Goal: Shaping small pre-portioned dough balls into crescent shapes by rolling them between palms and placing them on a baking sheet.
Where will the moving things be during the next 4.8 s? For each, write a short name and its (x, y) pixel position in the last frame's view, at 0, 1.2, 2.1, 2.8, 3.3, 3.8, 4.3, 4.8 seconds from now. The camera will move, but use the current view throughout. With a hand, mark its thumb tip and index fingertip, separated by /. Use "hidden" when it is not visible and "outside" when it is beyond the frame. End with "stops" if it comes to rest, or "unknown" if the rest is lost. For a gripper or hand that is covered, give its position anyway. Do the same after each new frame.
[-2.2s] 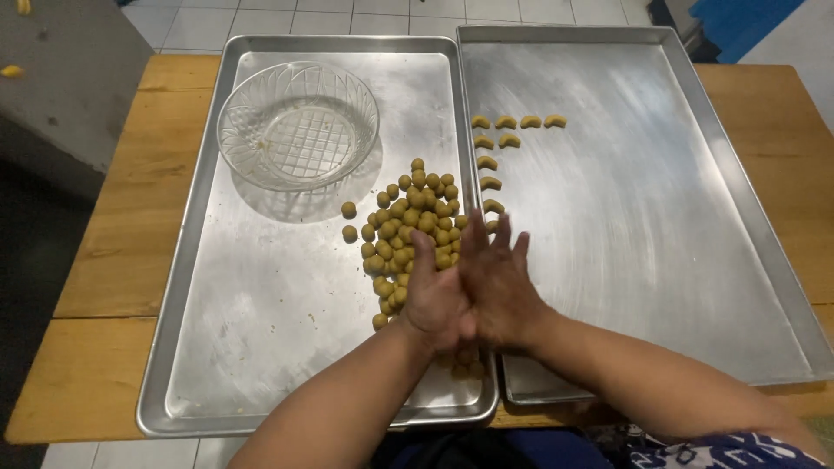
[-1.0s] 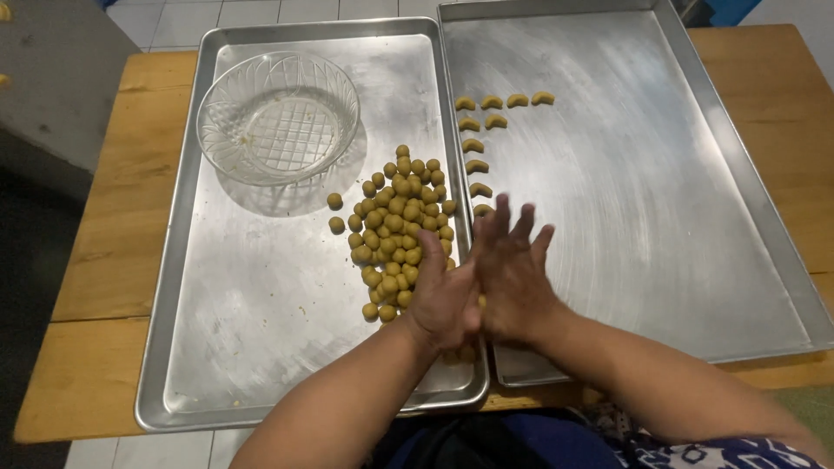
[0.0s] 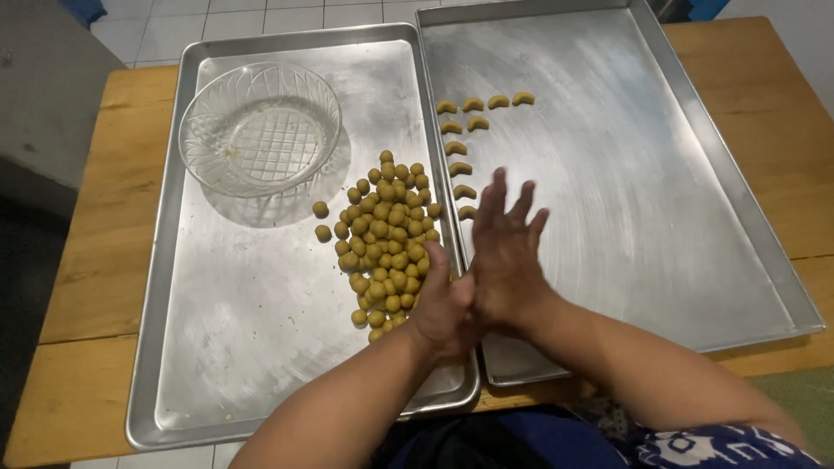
left hand: (416, 227)/(508, 216) (410, 236)/(509, 223) (397, 237)/(487, 218) (396, 230)/(471, 218) (371, 228)/(468, 204) (377, 232)/(454, 191) (397, 237)/(468, 201) (400, 231)/(484, 197)
right hand: (449, 278)/(478, 197) (463, 307)/(480, 199) (463, 295)/(493, 189) (424, 361)/(432, 240) (453, 275)/(465, 180) (448, 290)/(472, 186) (448, 295)/(475, 185) (431, 341)/(453, 208)

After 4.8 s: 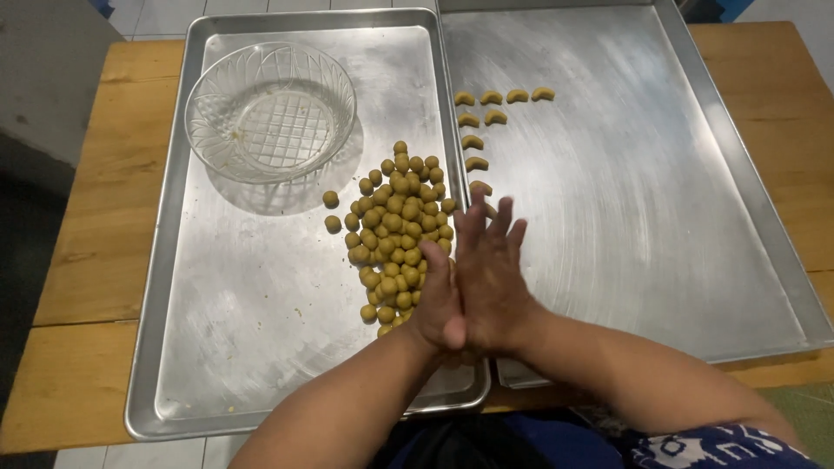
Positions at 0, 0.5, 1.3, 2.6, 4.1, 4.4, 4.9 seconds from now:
yellow dough piece: hidden hidden hidden (481, 287) (513, 201) (509, 137) (501, 140)
left hand: (424, 229)/(512, 197) (420, 239)/(489, 194) (404, 239)/(468, 200) (450, 233)/(475, 207) (466, 240)/(492, 229) (483, 244)/(490, 238) (462, 232)/(476, 222)
right hand: (450, 344)/(477, 207) (445, 366)/(463, 229) (456, 314)/(483, 200) (486, 293)/(480, 276) (515, 210)/(513, 198) (511, 144)/(513, 135) (516, 133)/(524, 114)

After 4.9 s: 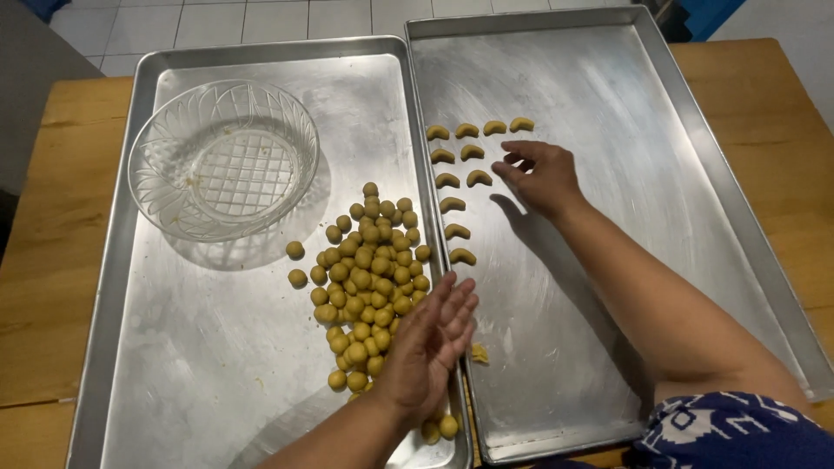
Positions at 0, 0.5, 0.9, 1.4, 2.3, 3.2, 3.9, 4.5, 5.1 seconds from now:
yellow dough piece: (422, 253) (422, 253) (421, 281) (419, 319) hidden hidden (460, 358) hidden hidden
left hand: (433, 297)/(452, 274) (334, 253)/(349, 231) (359, 258)/(370, 236) (344, 273)/(421, 281) (377, 307)/(485, 292) (386, 306)/(492, 291) (378, 298)/(485, 287) (377, 292)/(486, 283) (357, 292)/(461, 264)
right hand: (493, 170)/(501, 148) (452, 256)/(448, 238) (428, 258)/(430, 252) (414, 352)/(400, 295) (436, 382)/(461, 247) (419, 403)/(453, 263) (433, 412)/(453, 282) (434, 380)/(458, 253) (416, 422)/(425, 280)

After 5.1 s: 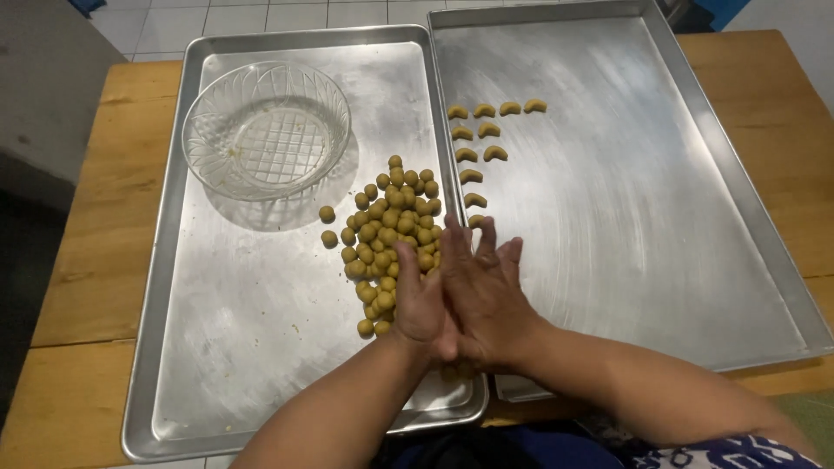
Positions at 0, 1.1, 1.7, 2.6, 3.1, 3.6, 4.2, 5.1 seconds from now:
left hand: (392, 234)/(484, 213) (403, 245)/(493, 221) (411, 250)/(492, 246) (403, 252)/(485, 233) (406, 266)/(452, 213) (410, 282)/(478, 205) (429, 348)/(470, 238) (399, 255)/(482, 207)
right hand: (442, 351)/(450, 231) (467, 305)/(493, 201) (446, 378)/(455, 261) (450, 387)/(450, 259) (474, 340)/(465, 229) (455, 295)/(469, 216) (452, 279)/(515, 186) (448, 328)/(463, 214)

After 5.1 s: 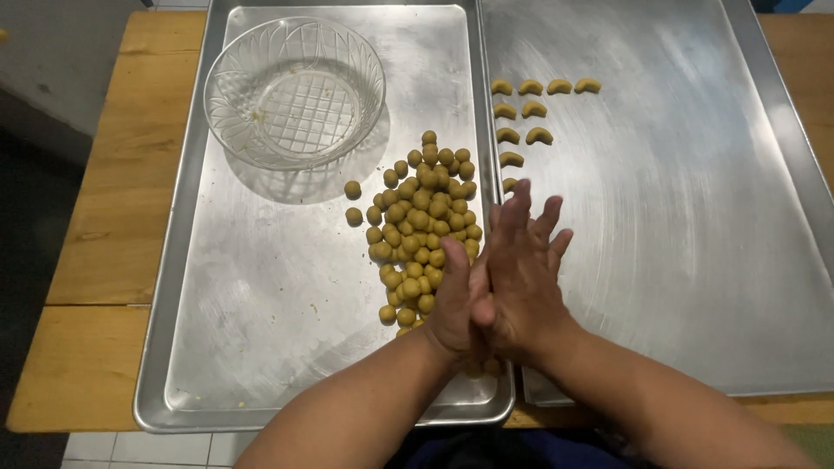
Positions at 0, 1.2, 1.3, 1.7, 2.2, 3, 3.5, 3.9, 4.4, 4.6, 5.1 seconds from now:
yellow dough piece: hidden (519, 289) (519, 288) (566, 178) (538, 157) stops
yellow dough piece: hidden hidden hidden hidden hidden hidden (473, 233) (498, 291) hidden hidden hidden
left hand: (438, 242)/(531, 194) (490, 253)/(503, 217) (487, 252)/(495, 219) (521, 257)/(504, 228) (524, 259)/(508, 230) (400, 185)/(412, 169) (431, 192)/(439, 172) (432, 214)/(524, 202) (495, 325)/(540, 227) (521, 202)/(624, 194) (519, 208)/(620, 200)
right hand: (487, 327)/(511, 201) (519, 287)/(515, 279) (519, 282)/(519, 272) (564, 183)/(569, 174) (536, 161)/(542, 154) (473, 221)/(482, 213) (470, 245)/(475, 228) (499, 274)/(490, 205) (500, 356)/(530, 224) (564, 296)/(595, 175) (579, 277)/(626, 156)

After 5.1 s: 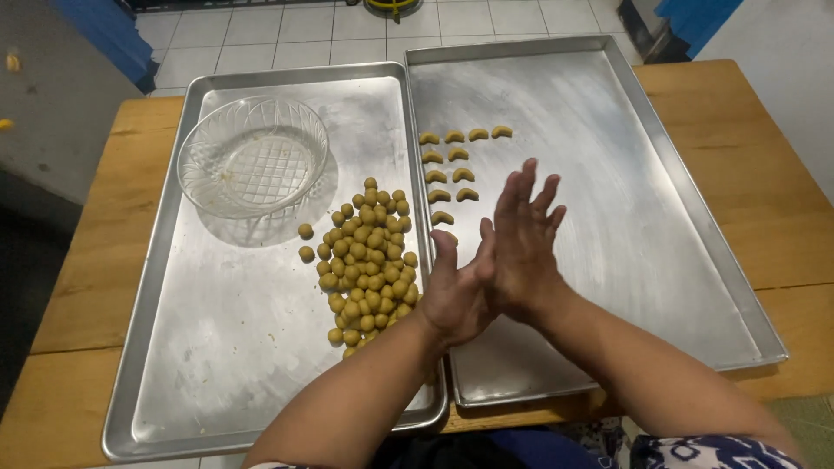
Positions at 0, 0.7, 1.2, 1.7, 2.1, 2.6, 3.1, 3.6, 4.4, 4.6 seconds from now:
yellow dough piece: hidden hidden hidden hidden hidden hidden (457, 273) (471, 274) (484, 150) (483, 152)
left hand: (419, 230)/(507, 219) (408, 236)/(492, 207) (404, 247)/(476, 202) (408, 263)/(481, 200) (405, 248)/(485, 195) (405, 242)/(479, 204) (393, 226)/(465, 207) (442, 230)/(457, 209) (428, 205)/(436, 201) (427, 207)/(436, 202)
right hand: (474, 283)/(505, 184) (467, 324)/(485, 210) (461, 287)/(502, 177) (450, 337)/(478, 214) (452, 323)/(478, 211) (451, 296)/(479, 199) (455, 292)/(463, 244) (462, 279)/(466, 265) (483, 152)/(486, 141) (480, 154)/(484, 144)

